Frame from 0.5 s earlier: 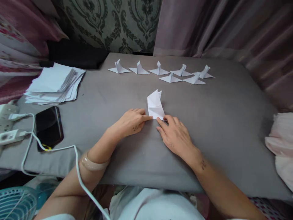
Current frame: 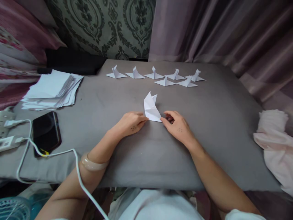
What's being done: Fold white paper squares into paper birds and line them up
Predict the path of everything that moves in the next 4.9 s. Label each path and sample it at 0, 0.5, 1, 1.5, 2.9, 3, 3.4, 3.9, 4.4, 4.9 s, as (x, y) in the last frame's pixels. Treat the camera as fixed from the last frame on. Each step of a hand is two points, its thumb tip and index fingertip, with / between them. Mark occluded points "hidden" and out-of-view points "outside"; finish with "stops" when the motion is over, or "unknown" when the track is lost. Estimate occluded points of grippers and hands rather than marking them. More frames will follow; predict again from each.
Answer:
left hand: (145, 120)/(149, 121) (145, 116)/(152, 114) (150, 121)/(146, 122) (151, 116)/(147, 120) (147, 116)/(144, 115) (149, 118)/(149, 118) (149, 121)/(151, 121) (149, 121)/(151, 122) (149, 123)/(152, 121) (152, 126)/(156, 121)
right hand: (162, 119)/(162, 116) (164, 116)/(159, 117) (164, 120)/(162, 121) (164, 119)/(164, 121) (161, 126)/(150, 121) (162, 126)/(151, 120) (163, 122)/(159, 120) (163, 116)/(165, 115) (165, 119)/(164, 116) (165, 119)/(164, 117)

